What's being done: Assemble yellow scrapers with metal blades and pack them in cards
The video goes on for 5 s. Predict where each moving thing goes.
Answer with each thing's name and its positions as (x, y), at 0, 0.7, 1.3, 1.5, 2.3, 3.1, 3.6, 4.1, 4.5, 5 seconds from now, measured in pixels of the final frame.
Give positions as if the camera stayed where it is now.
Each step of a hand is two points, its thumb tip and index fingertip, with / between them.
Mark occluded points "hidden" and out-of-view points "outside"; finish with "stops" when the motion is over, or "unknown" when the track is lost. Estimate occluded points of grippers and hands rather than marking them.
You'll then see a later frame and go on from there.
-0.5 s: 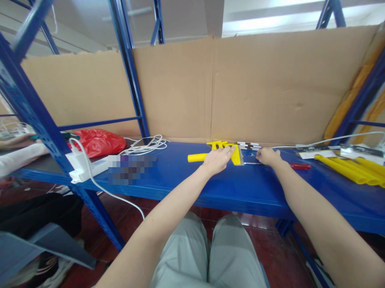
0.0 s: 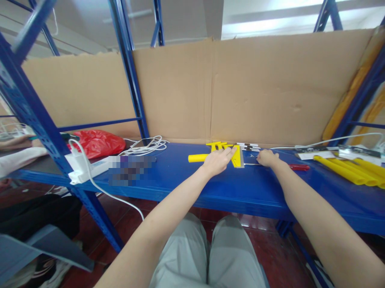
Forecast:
yellow scraper with metal blade: (214, 158) (213, 157) (207, 158) (207, 158) (206, 157) (204, 155) (210, 153) (205, 163) stops
left hand: (225, 157)/(235, 148) (223, 157)/(232, 148) (216, 156)/(220, 152) (217, 155)/(220, 152) (216, 154)/(219, 151) (216, 149)/(220, 142) (222, 145)/(224, 146) (217, 156)/(220, 157) stops
right hand: (258, 158)/(256, 159) (254, 156)/(255, 158) (232, 147)/(234, 150) (233, 148)/(234, 150) (233, 148)/(235, 149) (238, 137)/(242, 142) (233, 142)/(237, 147) (228, 151)/(232, 154) (225, 154)/(228, 157) (226, 155)/(229, 157)

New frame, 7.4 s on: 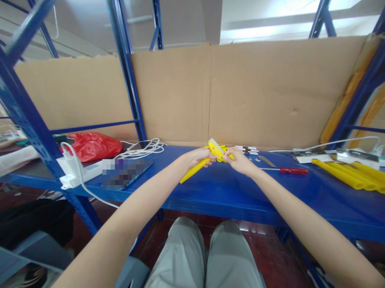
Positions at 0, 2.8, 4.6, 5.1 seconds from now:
yellow scraper with metal blade: (202, 163) (187, 165) stops
red-handled screwdriver: (279, 170) (273, 171) (239, 162) (239, 162)
left hand: (215, 160)/(216, 158) (197, 159)/(200, 158) stops
right hand: (223, 156)/(225, 160) (272, 170)/(276, 172) (239, 162)/(240, 162) (239, 162)/(240, 162)

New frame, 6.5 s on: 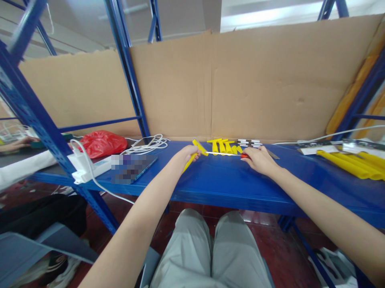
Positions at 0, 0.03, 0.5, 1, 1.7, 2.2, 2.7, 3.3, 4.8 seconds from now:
yellow scraper with metal blade: (192, 158) (192, 158) (194, 161) (197, 161) (199, 164) stops
left hand: (199, 154)/(202, 153) (199, 154)/(202, 153) (203, 153)/(206, 153) (207, 154)/(208, 152) (209, 159)/(208, 158) (208, 159)/(208, 159) (205, 158)/(205, 160) stops
right hand: (242, 156)/(242, 156) (242, 156)/(243, 156) (243, 157)/(244, 158) (248, 158)/(247, 156) (251, 159)/(249, 158) (252, 158)/(251, 155) (249, 160)/(246, 159) (249, 160)/(247, 159) (247, 162)/(247, 158)

